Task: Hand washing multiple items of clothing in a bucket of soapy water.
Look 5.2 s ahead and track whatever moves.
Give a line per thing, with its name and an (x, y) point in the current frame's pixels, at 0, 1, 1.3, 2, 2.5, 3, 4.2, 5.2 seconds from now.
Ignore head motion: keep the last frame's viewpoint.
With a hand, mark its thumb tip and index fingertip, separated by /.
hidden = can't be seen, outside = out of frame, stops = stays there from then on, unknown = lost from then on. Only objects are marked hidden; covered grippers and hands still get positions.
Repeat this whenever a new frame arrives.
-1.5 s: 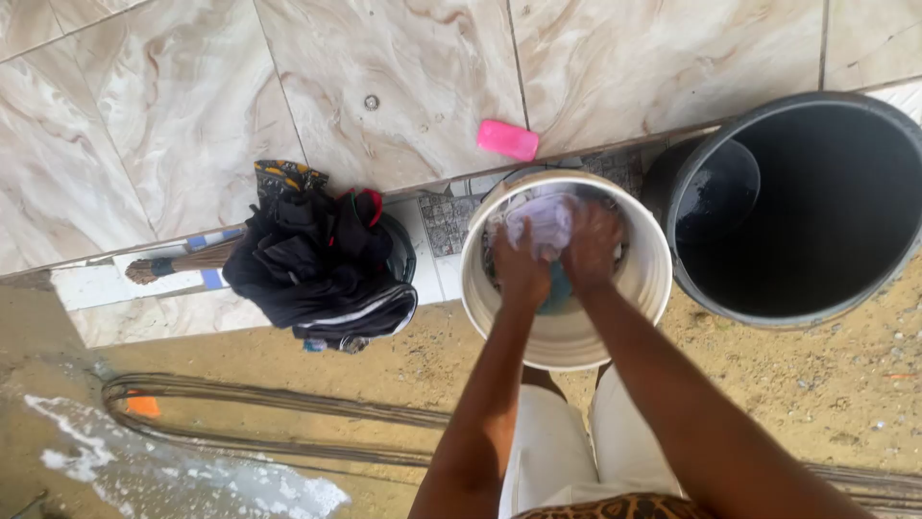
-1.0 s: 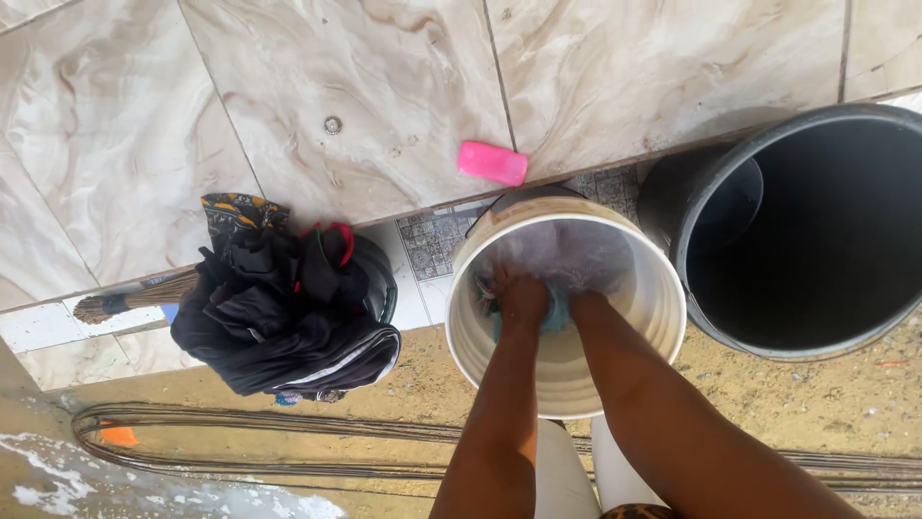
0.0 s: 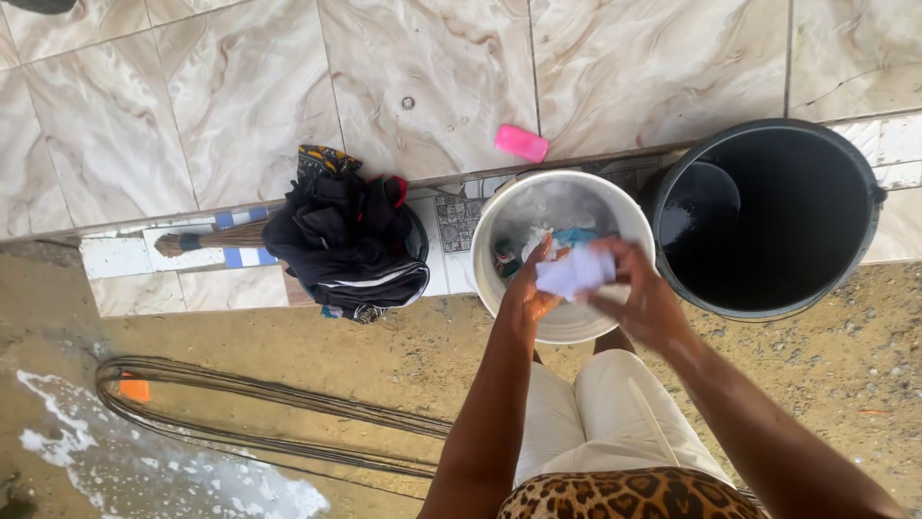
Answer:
pale lavender-white garment: (575, 271) (571, 308) (553, 270) (678, 410) (603, 311) hidden (707, 451) hidden
left hand: (541, 249)/(568, 259) (592, 323)/(598, 324) (619, 336)/(617, 327) (658, 419)/(736, 420) (630, 315)/(633, 313) (635, 281)/(599, 264) (677, 492)/(767, 507) (608, 278)/(598, 283)
right hand: (578, 296)/(595, 247) (583, 269)/(565, 240) (555, 263)/(549, 263) (795, 348)/(680, 313) (560, 270)/(542, 261) (584, 237)/(583, 235) (804, 338)/(728, 344) (547, 294)/(555, 283)

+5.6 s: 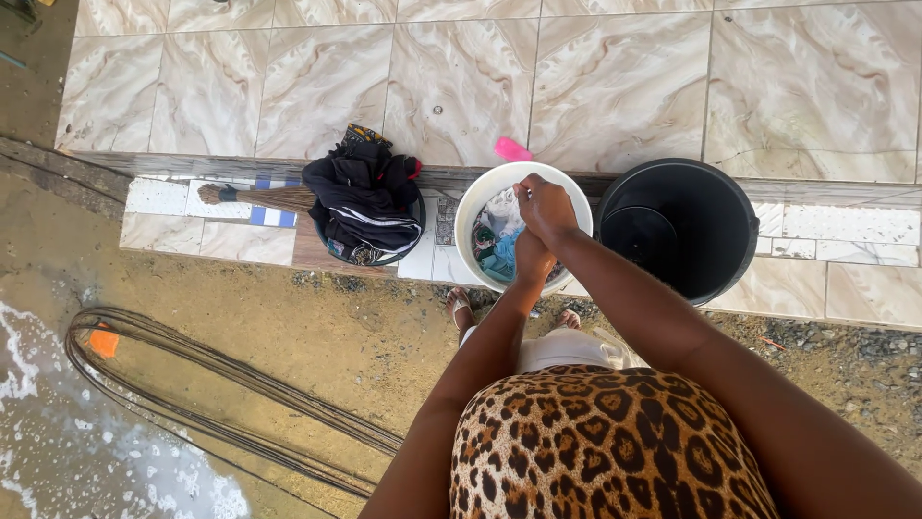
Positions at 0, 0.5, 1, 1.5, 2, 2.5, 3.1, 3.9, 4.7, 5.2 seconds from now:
pale lavender-white garment: hidden hidden (553, 228) (595, 205) (605, 184) (625, 193) (552, 180) (590, 216) (627, 219) (627, 219)
black plastic bucket: (676, 232) (676, 232) (676, 232) (681, 219) (676, 256) (724, 322) (686, 243) (660, 236) stops
left hand: (562, 238)/(554, 233) (558, 237)/(547, 229) (566, 237)/(547, 236) (600, 235)/(589, 209) (621, 216)/(612, 189) (642, 225)/(638, 201) (579, 205)/(544, 182) (621, 241)/(608, 196) (489, 238)/(490, 231) (498, 223)/(490, 201)
right hand: (514, 188)/(522, 188) (520, 184)/(525, 187) (564, 178)/(557, 184) (608, 267)/(622, 262) (756, 264)/(752, 282) (823, 391)/(787, 388) (733, 262)/(737, 275) (631, 203)/(601, 209) (542, 215)/(546, 210) (517, 213)/(525, 207)

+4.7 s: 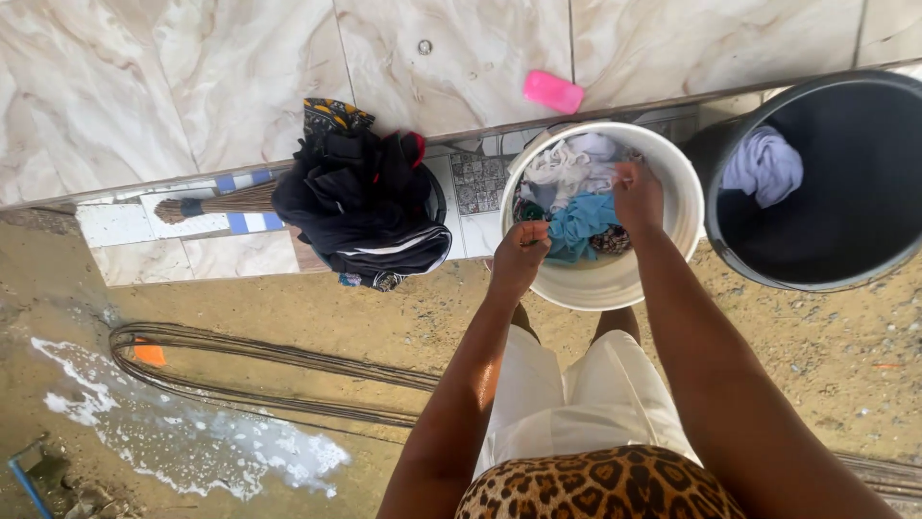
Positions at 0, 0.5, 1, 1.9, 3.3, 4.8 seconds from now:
white garment: (571, 164) (564, 171) (558, 193) (553, 196) (589, 245) hidden
left hand: (548, 242)/(545, 225) (549, 199)/(531, 167) (543, 192)/(536, 192) (541, 204)/(547, 194) (567, 195)/(596, 209) (607, 250)/(579, 236)
right hand: (612, 181)/(616, 170) (577, 187)/(587, 175) (570, 184)/(579, 173) (536, 214)/(530, 178) (595, 278)/(616, 228) (575, 211)/(550, 207)

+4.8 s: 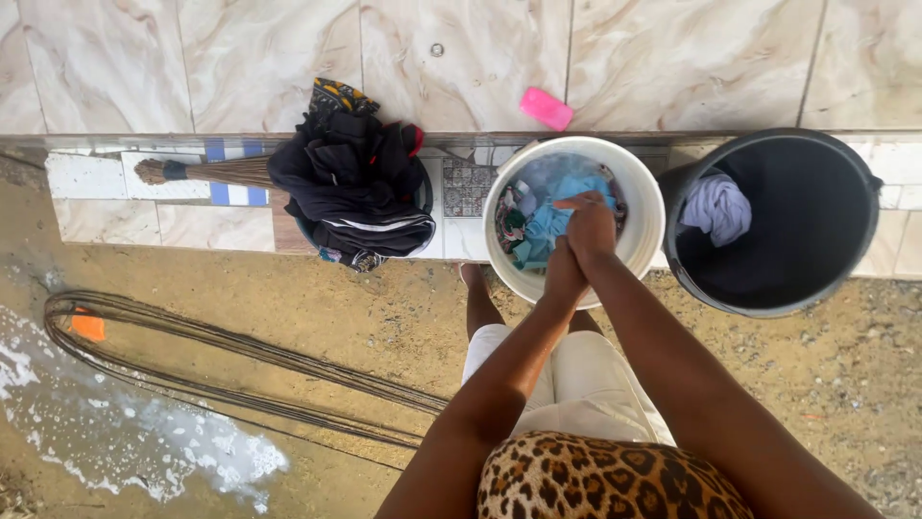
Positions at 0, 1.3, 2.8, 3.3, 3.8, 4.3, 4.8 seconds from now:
white garment: hidden (620, 220) hidden hidden hidden (576, 165) (605, 165)
left hand: (602, 255)/(577, 242) (678, 338)/(678, 352) (632, 216)/(599, 205) (638, 225)/(614, 207) (626, 235)/(619, 220) (620, 223)/(584, 207) (652, 265)/(614, 188)
right hand: (579, 213)/(556, 206) (757, 232)/(691, 209) (604, 184)/(604, 191) (605, 177)/(606, 178) (604, 197)/(602, 198) (603, 165)/(596, 168) (699, 205)/(646, 195)

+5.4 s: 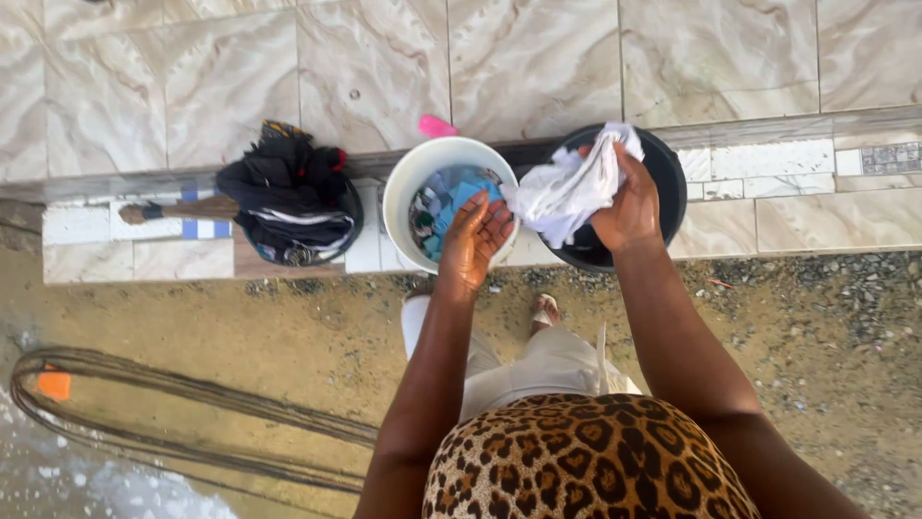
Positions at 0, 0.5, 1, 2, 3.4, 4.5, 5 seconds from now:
white garment: (573, 187) (593, 185) stops
light blue garment: (461, 199) (461, 199) (441, 158) (431, 160) (404, 111) (389, 61) (403, 97)
left hand: (480, 204)/(485, 195) (446, 195)/(450, 187) (425, 153)/(433, 151) (431, 194)/(460, 211) (404, 134)/(410, 142) (399, 122)/(408, 157) (391, 126)/(401, 155)
right hand: (618, 148)/(598, 142) (586, 186)/(584, 176) (475, 208)/(473, 185) (435, 190)/(449, 183) (452, 201)/(447, 171) (466, 139)/(468, 114) (457, 177)/(472, 171)

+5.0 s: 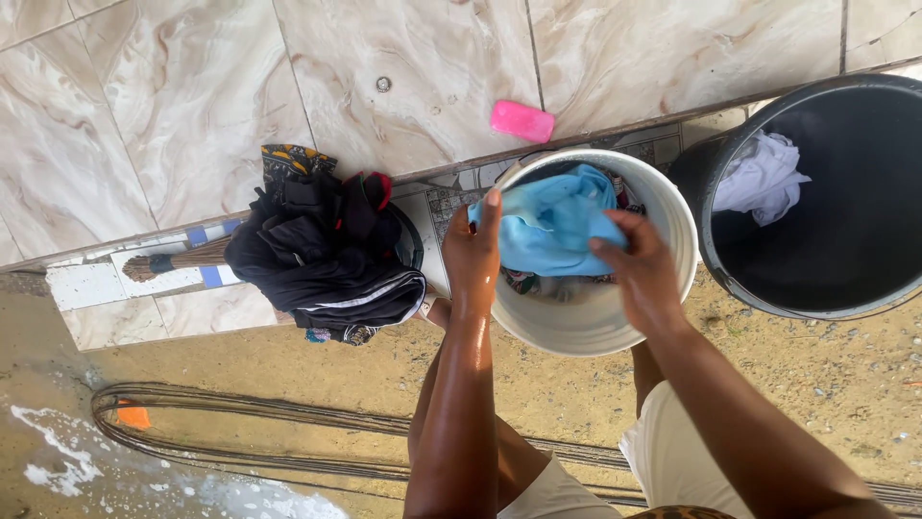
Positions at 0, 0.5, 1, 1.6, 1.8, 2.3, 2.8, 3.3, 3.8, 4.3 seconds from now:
light blue garment: (556, 222) (570, 206) (565, 197) (547, 236) (553, 238) (527, 268) (543, 233) (544, 197) (566, 216) (542, 221)
left hand: (488, 192)/(498, 215) (550, 237)/(521, 211) (546, 219)/(538, 215) (518, 218)/(554, 233) (524, 217)/(556, 231) (525, 219)/(544, 226) (494, 198)/(514, 189) (518, 232)/(515, 222) (521, 235)/(517, 224) (506, 213)/(512, 222)
right hand: (596, 244)/(607, 215) (532, 247)/(525, 213) (540, 234)/(538, 216) (552, 187)/(578, 190) (546, 214)/(555, 179) (501, 302)/(504, 275) (580, 242)/(556, 189) (574, 200)/(574, 159) (544, 223)/(531, 209) (549, 281)/(518, 276)

